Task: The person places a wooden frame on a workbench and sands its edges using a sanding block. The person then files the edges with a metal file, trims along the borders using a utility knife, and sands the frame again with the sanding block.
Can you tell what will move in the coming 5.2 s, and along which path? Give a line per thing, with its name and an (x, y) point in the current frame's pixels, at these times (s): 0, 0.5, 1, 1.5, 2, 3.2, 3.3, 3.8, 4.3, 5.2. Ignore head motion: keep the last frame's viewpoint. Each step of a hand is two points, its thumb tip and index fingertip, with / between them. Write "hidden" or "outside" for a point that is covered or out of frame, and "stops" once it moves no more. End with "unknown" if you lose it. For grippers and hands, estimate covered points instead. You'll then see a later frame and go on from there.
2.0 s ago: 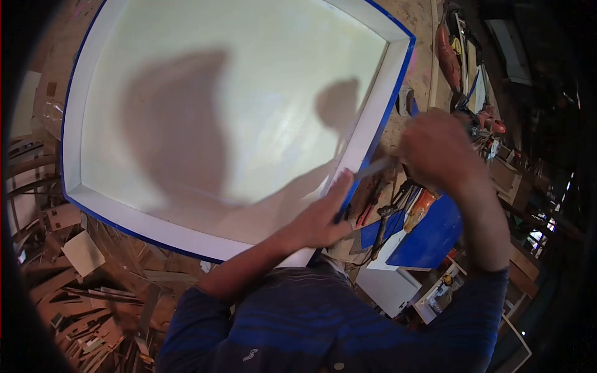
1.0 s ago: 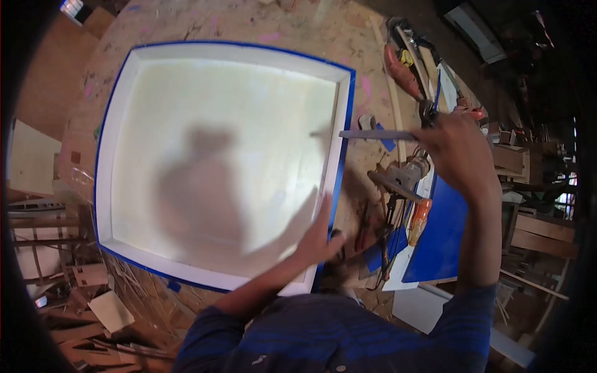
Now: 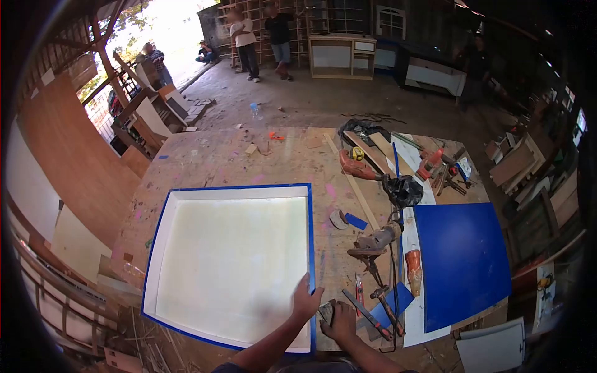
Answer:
white wooden frame with blue edges: (233, 266) (233, 266) (233, 266) (233, 266) (233, 266) (233, 266) (233, 266) (233, 266) (233, 266) (242, 289)
sanding block: (327, 311) (338, 309) (338, 310) (332, 307) (338, 290) (318, 309) (333, 321) (356, 314) (353, 308) (302, 245)
left hand: (321, 286)/(306, 273) (326, 288)/(308, 270) (325, 270)/(313, 249) (326, 284)/(313, 261) (313, 305)/(307, 288) (301, 316)/(301, 302) (308, 322)/(316, 309) (310, 216)/(318, 201) (318, 191)/(312, 177) (303, 347)/(306, 341)
right hand: (322, 322)/(333, 303) (333, 318)/(342, 303) (336, 316)/(340, 306) (324, 314)/(338, 298) (329, 294)/(337, 280) (318, 313)/(314, 299) (329, 327)/(332, 311) (365, 297)/(353, 297) (357, 290)/(349, 290) (299, 252)/(296, 251)

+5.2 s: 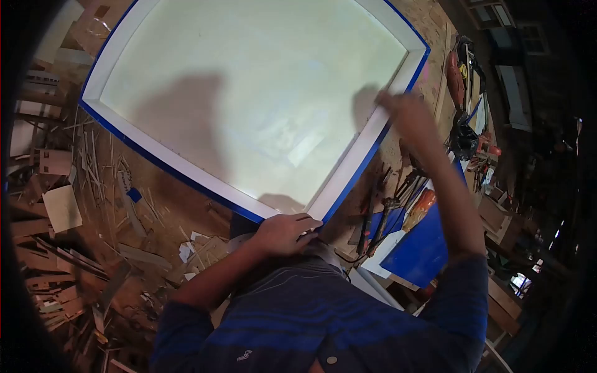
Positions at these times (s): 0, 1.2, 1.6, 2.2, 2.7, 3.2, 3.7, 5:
white wooden frame with blue edges: (257, 93) (266, 89) (269, 73) (270, 77) (271, 82) (268, 81) (265, 80) (268, 88)
sanding block: (388, 101) (317, 213) (332, 190) (423, 50) (394, 81) (374, 121) (380, 129) (322, 298)
left hand: (313, 237)/(317, 226) (290, 197)/(289, 194) (290, 197)/(286, 196) (292, 194)/(290, 191) (293, 193)/(289, 190) (291, 194)/(289, 194) (291, 197)/(288, 195) (301, 250)/(310, 242)
right hand: (389, 108)/(382, 102) (326, 225)/(312, 213) (342, 200)/(326, 188) (425, 63)/(417, 52) (407, 74)/(400, 75) (375, 131)/(368, 127) (360, 171)/(357, 165) (314, 299)/(334, 294)

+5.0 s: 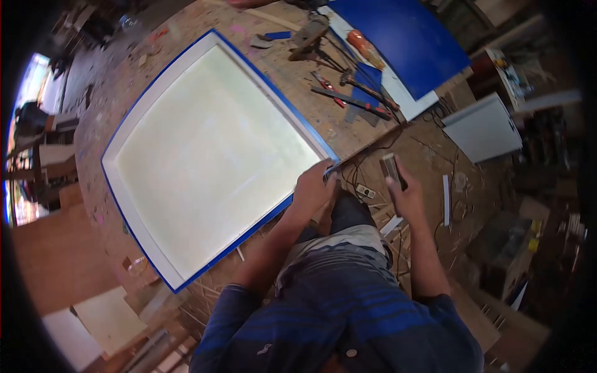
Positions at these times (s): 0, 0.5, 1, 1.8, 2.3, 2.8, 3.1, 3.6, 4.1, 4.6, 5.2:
white wooden frame with blue edges: (213, 159) (218, 170) (220, 183) (219, 197) (215, 184) (219, 182) (218, 177) (218, 179) (220, 177) (221, 179) (212, 188)
sanding block: (393, 172) (355, 223) (346, 182) (333, 167) (296, 196) (333, 172) (235, 247) (227, 249) (244, 239) (283, 203) (251, 229)
left hand: (331, 173)/(329, 162) (278, 220)/(272, 205) (230, 254)/(223, 250) (240, 249)/(240, 248) (219, 262)/(215, 256) stops
right hand: (388, 179)/(395, 158) (361, 214)/(359, 204) (338, 186)/(358, 169) (326, 171)/(338, 156) (288, 204)/(301, 191) (319, 174)/(339, 166) (235, 256)/(231, 244) (229, 256)/(225, 243) (244, 241)/(250, 233) (279, 210)/(295, 201) (252, 233)/(259, 224)

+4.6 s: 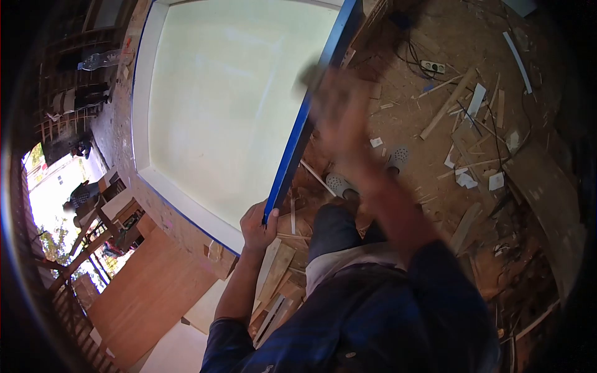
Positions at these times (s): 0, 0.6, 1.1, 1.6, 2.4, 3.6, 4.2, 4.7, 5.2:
white wooden frame with blue edges: (231, 103) (224, 118) (207, 155) (209, 160) (207, 200) (203, 205) (202, 202) (203, 200) (197, 183)
sanding block: (317, 82) (289, 141) (285, 142) (276, 183) (253, 241) (275, 218) (253, 227) (252, 228) (256, 238)
left hand: (275, 208)/(272, 199) (273, 209)/(272, 198) (270, 216)/(269, 200) (257, 264)/(253, 246) (226, 235)/(229, 228) (233, 238)/(233, 232) stops
right hand: (315, 94)/(333, 72) (294, 146)/(298, 128) (283, 157)/(287, 130) (275, 194)/(276, 177) (256, 247)/(245, 240) (269, 217)/(268, 209) (257, 232)/(247, 223) (255, 232)/(247, 225) (258, 241)/(255, 237)

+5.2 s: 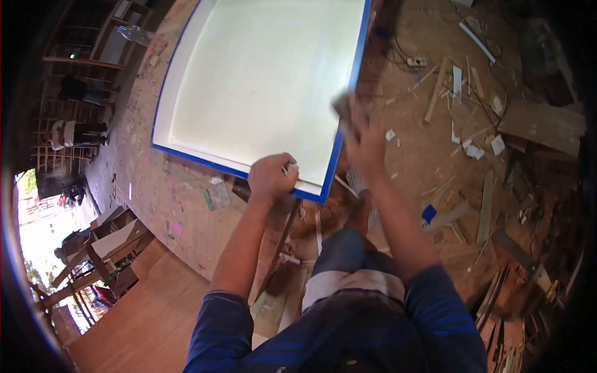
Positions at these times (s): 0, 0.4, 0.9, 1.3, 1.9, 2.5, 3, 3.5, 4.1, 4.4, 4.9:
white wooden frame with blue edges: (266, 79) (266, 77) (270, 74) (271, 77) (275, 84) (270, 83) (277, 89) (273, 89) (269, 81) (268, 89) (272, 88)
sanding block: (347, 110) (344, 111) (324, 160) (322, 175) (325, 178) (325, 200) (328, 176) (335, 146) (325, 175) (365, 61) (361, 51)
right hand: (345, 125)/(350, 98) (341, 129)/(344, 100) (330, 177)/(316, 152) (327, 190)/(310, 168) (330, 193)/(317, 171) (327, 203)/(322, 185) (326, 189)/(325, 170) (329, 162)/(332, 138) (329, 191)/(324, 169) (357, 77)/(365, 61) (361, 63)/(366, 43)

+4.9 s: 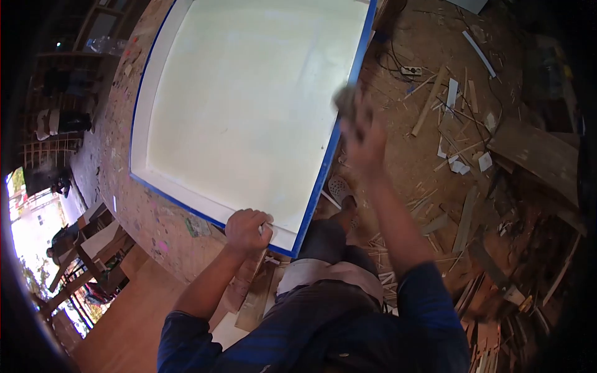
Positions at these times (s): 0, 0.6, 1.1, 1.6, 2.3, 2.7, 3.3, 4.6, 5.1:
white wooden frame with blue edges: (250, 107) (252, 99) (255, 101) (255, 99) (249, 94) (249, 94) (249, 94) (261, 93) (268, 97)
sanding block: (348, 104) (380, 23) (376, 28) outside (445, 14) outside outside outside outside
left hand: (266, 226)/(268, 222) (267, 224)/(268, 219) (269, 221)/(269, 212) (267, 222)/(266, 209) (383, 81)/(341, 66) outside (374, 117)/(344, 105) (370, 27)/(355, 24) (366, 24)/(356, 27)
right hand: (345, 119)/(355, 94) (372, 31)/(378, 18) (362, 47)/(375, 28) (374, 8)/outside (443, 20)/(443, 10) outside outside outside (380, 0)/(387, 10)

